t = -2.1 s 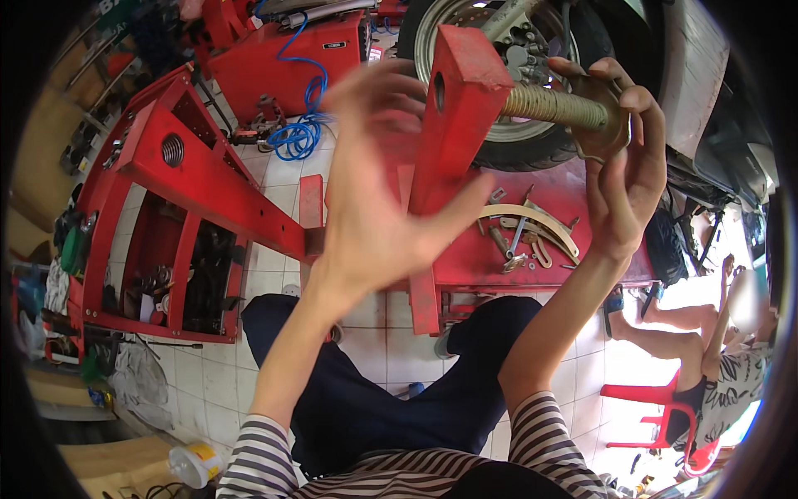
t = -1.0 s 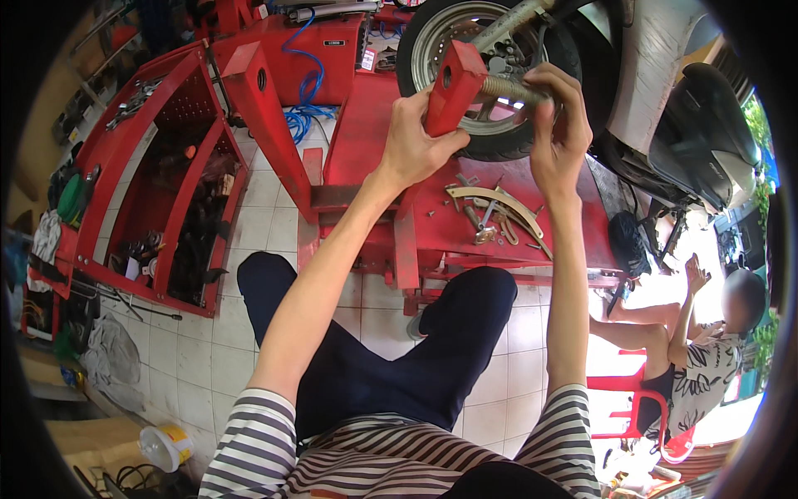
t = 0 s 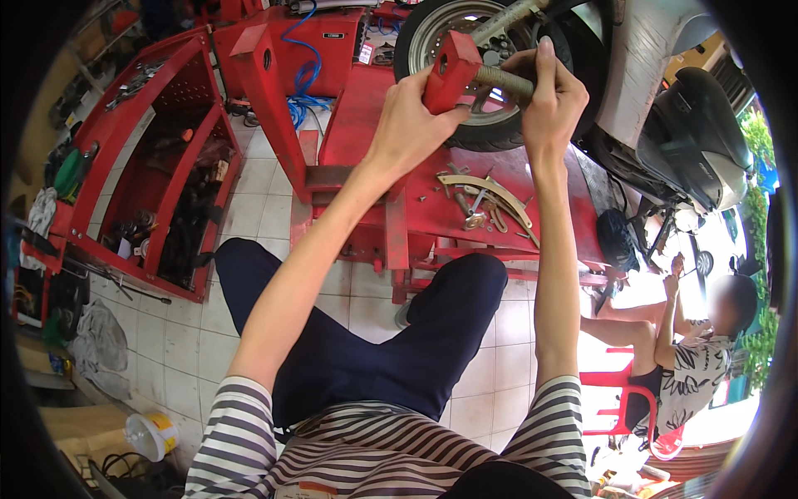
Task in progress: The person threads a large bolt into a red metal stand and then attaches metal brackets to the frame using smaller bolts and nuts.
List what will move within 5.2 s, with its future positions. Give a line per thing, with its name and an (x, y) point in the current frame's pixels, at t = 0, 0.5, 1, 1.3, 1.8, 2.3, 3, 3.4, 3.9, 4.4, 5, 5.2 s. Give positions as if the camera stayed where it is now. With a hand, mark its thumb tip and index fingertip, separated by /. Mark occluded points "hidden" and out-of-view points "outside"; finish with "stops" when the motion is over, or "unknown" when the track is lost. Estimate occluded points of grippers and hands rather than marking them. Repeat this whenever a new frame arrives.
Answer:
red U-shaped metal stand: (347, 178) (346, 182) (344, 184) (339, 185) (341, 192) (342, 187) (344, 169) (342, 160) (344, 157) (352, 153) (355, 162) (353, 163)
large threaded bolt with star knob: (509, 82) (516, 86) (519, 91) (508, 90) (519, 113) (514, 102) (540, 123) (540, 138) (554, 150) (537, 143) (526, 112) (521, 114)
left hand: (462, 112)/(450, 92) (469, 103)/(464, 86) (468, 111)/(461, 87) (457, 115)/(454, 94) (460, 137)/(459, 101) (462, 133)/(450, 121) (471, 148)/(468, 108) (470, 168)/(463, 104) (480, 171)/(470, 131) (468, 161)/(458, 117) (468, 153)/(463, 106) (463, 146)/(460, 106)
right hand: (544, 41)/(507, 63) (539, 82)/(535, 66) (553, 68)/(520, 68) (539, 64)/(514, 68) (565, 96)/(540, 89) (550, 97)/(538, 84) (575, 80)/(540, 92) (587, 116)/(541, 115) (592, 127)/(553, 131) (588, 107)/(536, 119) (522, 143)/(548, 89) (541, 125)/(533, 95)

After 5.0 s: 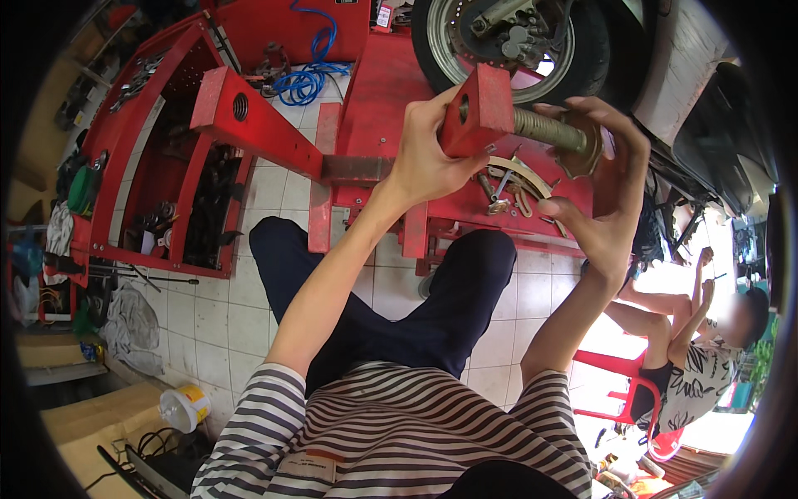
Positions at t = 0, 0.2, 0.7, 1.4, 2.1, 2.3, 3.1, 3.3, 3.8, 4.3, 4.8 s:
red U-shaped metal stand: (364, 170) (362, 170) (359, 172) (354, 172) (350, 175) (351, 173) (357, 164) (356, 163) (333, 175) (352, 177) (349, 170)
large threaded bolt with star knob: (552, 132) (548, 125) (554, 129) (571, 169) (590, 193) (600, 202) (567, 172) (560, 162) (501, 144) (569, 164) (564, 160)
left hand: (487, 158)/(482, 104) (482, 149)/(479, 103) (485, 148)/(480, 120) (494, 183)/(491, 123) (499, 192)/(491, 163) (496, 200)/(494, 160) (490, 182)/(493, 118) (493, 180)/(494, 122) (437, 164)/(448, 120) (500, 171)/(501, 108) (488, 169)/(487, 130)
right hand: (545, 170)/(581, 105) (569, 145)/(563, 100) (605, 161)/(583, 96) (579, 222)/(604, 159) (595, 264)/(619, 191) (571, 183)/(586, 168) (576, 209)/(578, 135) (541, 210)/(591, 121) (485, 187)/(532, 109) (545, 206)/(596, 132) (531, 201)/(589, 129)

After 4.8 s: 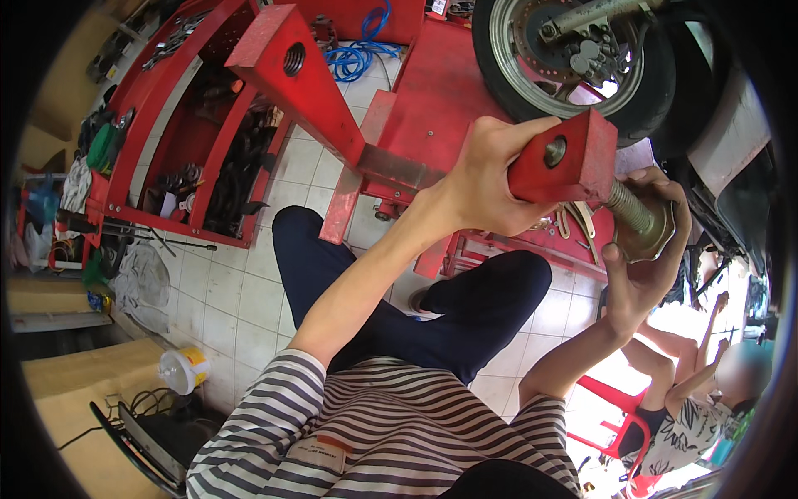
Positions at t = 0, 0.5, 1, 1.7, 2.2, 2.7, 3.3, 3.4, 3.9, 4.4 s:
large threaded bolt with star knob: (632, 210) (616, 200) (607, 198) (610, 198) (605, 184) (604, 181) (598, 151) (600, 152) (600, 149) (602, 146)
left hand: (550, 198)/(559, 157) (530, 187)/(546, 148) (510, 185)/(525, 162) (508, 188)/(524, 166) (529, 190)/(553, 118) (530, 189)/(550, 119) (529, 168)/(536, 134) (531, 166)/(536, 131) (538, 167)/(541, 131) (537, 157)/(525, 142)
right hand: (591, 246)/(661, 182) (590, 257)/(655, 166) (667, 247)/(639, 164) (628, 248)/(645, 161) (603, 231)/(647, 153) (634, 226)/(664, 152) (603, 176)/(682, 143) (588, 174)/(663, 127) (597, 199)/(632, 137) (627, 189)/(648, 129)

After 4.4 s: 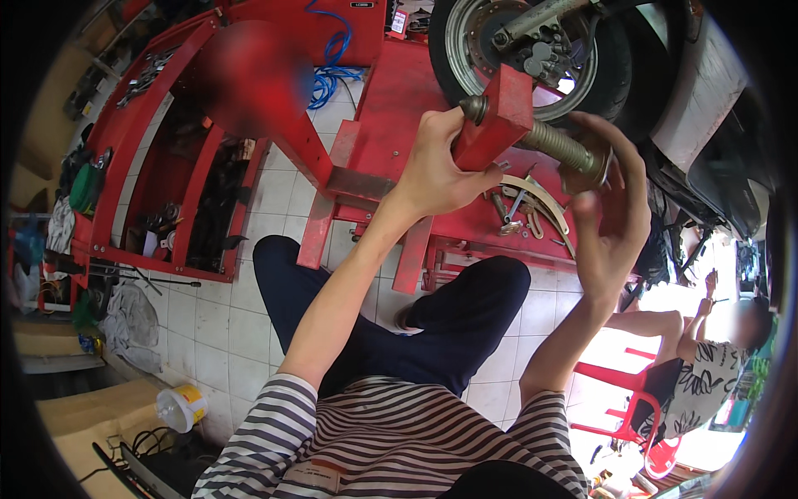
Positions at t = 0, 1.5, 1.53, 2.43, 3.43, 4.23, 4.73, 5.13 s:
large threaded bolt with star knob: (552, 142) (530, 127) (529, 127) (527, 111) (529, 117) (536, 122) (526, 118) (516, 116)
left hand: (495, 162)/(482, 150) (488, 164)/(480, 145) (489, 163)/(480, 143) (490, 157)/(480, 137) (491, 159)/(480, 142) (498, 163)/(486, 135) stops
right hand: (582, 179)/(599, 118) (553, 181)/(589, 116) (552, 180)/(593, 115) (581, 158)/(597, 99) (580, 156)/(609, 104) (562, 164)/(576, 109) (566, 164)/(586, 112) (559, 165)/(601, 109)

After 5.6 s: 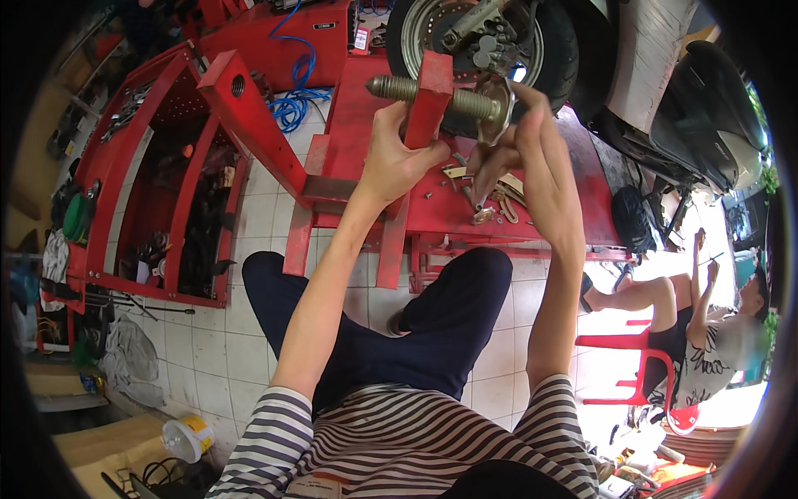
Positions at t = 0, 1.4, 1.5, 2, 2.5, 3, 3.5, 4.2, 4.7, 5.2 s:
red U-shaped metal stand: (340, 191) (339, 191) (338, 191) (349, 194) (378, 179) stops
large threaded bolt with star knob: (459, 101) (470, 93) (471, 96) (464, 100) (493, 60) (479, 58) stops
left hand: (445, 148)/(437, 128) (455, 140)/(438, 120) (456, 137)/(432, 110) (306, 148)/(291, 139) (342, 125)/(342, 136) (309, 180)/(289, 153) (342, 131)/(336, 144) (342, 142)/(337, 147) (345, 143)/(338, 140) (349, 139)/(343, 137)
right hand: (490, 132)/(516, 83) (440, 191)/(458, 133) (415, 198)/(431, 143) (403, 180)/(416, 139) (438, 145)/(438, 123) (445, 195)/(471, 173) (362, 328)/(358, 324) (358, 340)/(355, 338) (358, 326)/(356, 324) (362, 319)/(361, 316)

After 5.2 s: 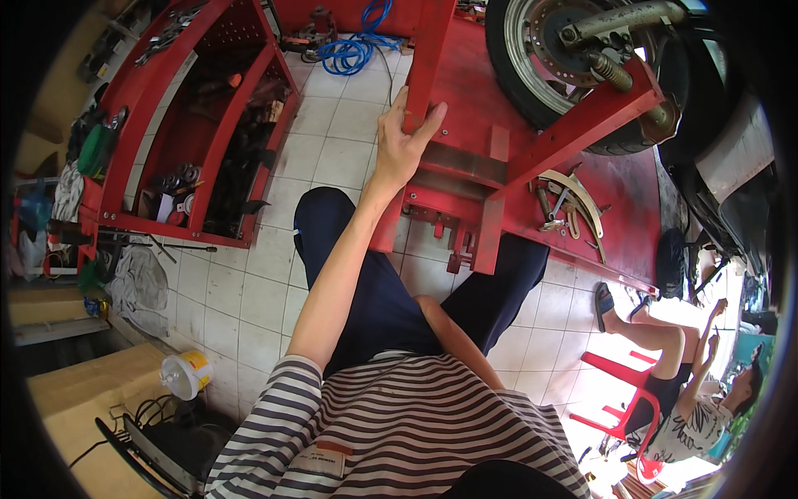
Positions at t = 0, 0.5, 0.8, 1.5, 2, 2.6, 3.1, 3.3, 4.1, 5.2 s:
second metal bolt with star knob: (546, 212) (546, 212) (546, 212) (545, 211) (552, 225) (549, 224) (543, 221) (546, 222) (545, 221) (324, 166)
left hand: (441, 111)/(431, 106) (428, 99)/(425, 99) (427, 105)/(423, 103) (415, 110)/(412, 115) (423, 116)/(418, 118) (516, 230)/(524, 212) (529, 213)/(527, 198) (533, 216)/(530, 197) (532, 215)/(534, 199) (324, 174)/(348, 158)
right hand: (396, 291)/(393, 287) (446, 287)/(441, 280) (481, 290)/(476, 283) (535, 221)/(560, 215) (544, 238)/(567, 224) (544, 240)/(565, 225) (542, 238)/(562, 218) (543, 237)/(564, 218) (540, 239)/(562, 219) (415, 138)/(474, 83)

